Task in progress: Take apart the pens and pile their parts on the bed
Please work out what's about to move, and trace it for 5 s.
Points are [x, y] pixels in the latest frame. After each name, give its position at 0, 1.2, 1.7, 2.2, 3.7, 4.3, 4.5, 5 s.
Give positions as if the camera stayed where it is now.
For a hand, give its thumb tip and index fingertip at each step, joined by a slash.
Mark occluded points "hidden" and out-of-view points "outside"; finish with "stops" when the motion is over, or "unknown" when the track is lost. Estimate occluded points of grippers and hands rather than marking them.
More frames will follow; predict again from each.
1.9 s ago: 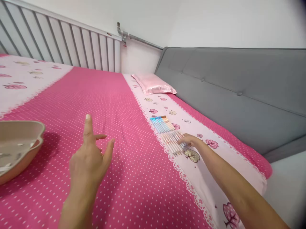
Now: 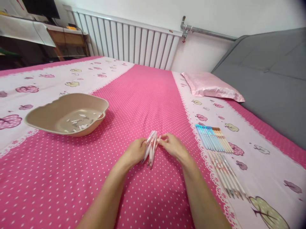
pale pink pen: hidden [165, 128] [162, 129] [166, 125] [163, 125] [164, 123] [180, 122] [163, 124]
left hand: [149, 143]/[151, 150] [156, 137]/[155, 138] [156, 132]/[161, 137] [153, 131]/[157, 144] [148, 129]/[149, 138] [144, 126]/[145, 139] [141, 125]/[141, 136] [145, 128]/[145, 139]
right hand: [158, 140]/[160, 140] [158, 127]/[161, 127] [164, 126]/[164, 118] [165, 125]/[167, 116] [165, 123]/[168, 118] [172, 121]/[176, 119] [175, 122]/[178, 120] [162, 125]/[166, 121]

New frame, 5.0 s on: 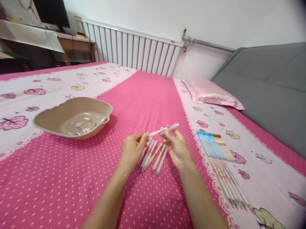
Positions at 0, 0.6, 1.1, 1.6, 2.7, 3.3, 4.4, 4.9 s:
pale pink pen: [167, 129] [186, 134] [160, 130] [147, 127] stops
pale pink pen: [144, 151] [144, 151] [144, 151] [142, 146] [156, 135] [155, 137] [160, 130] [160, 130]
white pen refill: hidden [176, 133] [147, 135] [142, 136] stops
left hand: [149, 133]/[148, 143] [140, 133]/[139, 134] [138, 136]/[138, 130] [140, 152]/[140, 153] [152, 143]/[151, 144] [154, 137]/[157, 150] [150, 137]/[149, 136] [150, 134]/[147, 135]
right hand: [166, 130]/[169, 126] [182, 132]/[186, 133] [157, 136]/[160, 132] [153, 140]/[153, 133] [157, 131]/[157, 134] [159, 133]/[159, 127] [164, 129]/[166, 126] [164, 129]/[167, 125]

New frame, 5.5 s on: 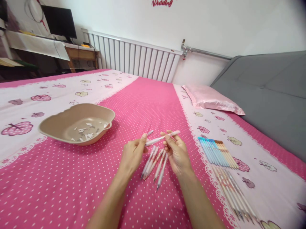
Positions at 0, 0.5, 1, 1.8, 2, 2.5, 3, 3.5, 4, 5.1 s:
pale pink pen: [163, 137] [164, 137] [186, 134] [180, 139] [168, 142] [162, 136] [157, 135] stops
pale pink pen: [148, 162] [148, 162] [148, 162] [148, 162] [148, 162] [148, 162] [154, 154] [160, 143] [163, 141] [167, 138]
white pen refill: hidden hidden hidden [165, 135] [156, 138] [151, 138] stops
left hand: [146, 136]/[149, 151] [152, 140]/[150, 149] [142, 134]/[142, 151] [137, 138]/[138, 140] [141, 144]/[141, 135] [146, 152]/[143, 159] [154, 159]/[149, 166] [160, 152]/[155, 142] [158, 145]/[156, 151] [160, 148]/[153, 137]
right hand: [165, 135]/[167, 132] [167, 135]/[168, 132] [181, 134]/[182, 133] [173, 137]/[174, 137] [162, 142]/[161, 139] [162, 141]/[165, 132] [162, 143]/[161, 139] [161, 139]/[159, 139] [161, 139]/[161, 139] [166, 137]/[168, 133]

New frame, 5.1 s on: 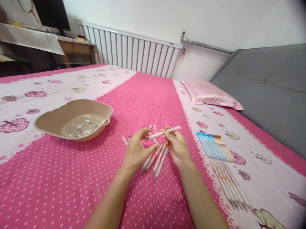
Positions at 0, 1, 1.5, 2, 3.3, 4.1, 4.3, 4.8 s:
pale pink pen: [164, 132] [164, 132] [163, 133] [184, 128] [164, 132] hidden hidden hidden
pale pink pen: [148, 160] [148, 160] [148, 160] [148, 160] [148, 160] [158, 136] [160, 136] [161, 136]
left hand: [158, 143]/[151, 132] [151, 134]/[151, 147] [156, 142]/[153, 136] [146, 132]/[147, 143] [146, 145]/[146, 149] [156, 145]/[153, 145] [156, 147]/[151, 142] [158, 146]/[155, 150]
right hand: [164, 132]/[166, 128] [164, 132]/[166, 128] [164, 132]/[165, 128] [178, 129]/[178, 128] [161, 136]/[164, 125] [155, 137]/[154, 140] [158, 134]/[159, 136] [158, 135]/[158, 137]

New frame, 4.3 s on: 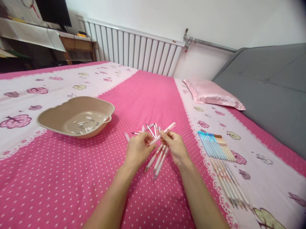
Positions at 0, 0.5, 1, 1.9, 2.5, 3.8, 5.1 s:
pale pink pen: [163, 134] [163, 134] [165, 134] [166, 131] [165, 130] [184, 124] [164, 133]
left hand: [157, 145]/[153, 140] [159, 144]/[157, 148] [155, 139]/[159, 148] [159, 141]/[154, 132] [158, 139]/[153, 133] [144, 126]/[147, 141] [144, 135]/[144, 129]
right hand: [160, 132]/[160, 134] [160, 133]/[159, 135] [165, 133]/[163, 129] [166, 130]/[168, 125] [166, 130]/[168, 125] [179, 127]/[178, 126] [162, 134]/[166, 124]

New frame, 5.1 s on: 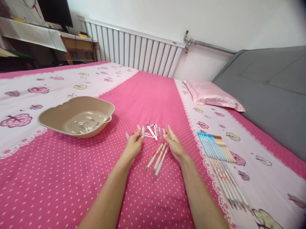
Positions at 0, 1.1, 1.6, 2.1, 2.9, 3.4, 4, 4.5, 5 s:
pink patterned pen: [154, 157] [162, 131] [165, 133] [167, 132] [169, 130] [169, 130] [169, 130] [173, 128] [169, 129]
left hand: [144, 135]/[145, 129] [159, 142]/[158, 144] [161, 143]/[158, 144] [157, 132]/[159, 142] [162, 140]/[157, 135] [161, 139]/[156, 136] [159, 136]/[156, 136] [150, 129]/[152, 143] [154, 133]/[153, 144]
right hand: [162, 135]/[166, 125] [157, 135]/[156, 137] [161, 133]/[160, 136] [167, 131]/[163, 131] [168, 130]/[164, 129] [168, 129]/[165, 127] [167, 129]/[164, 127] [172, 127]/[169, 125] [166, 131]/[164, 129]

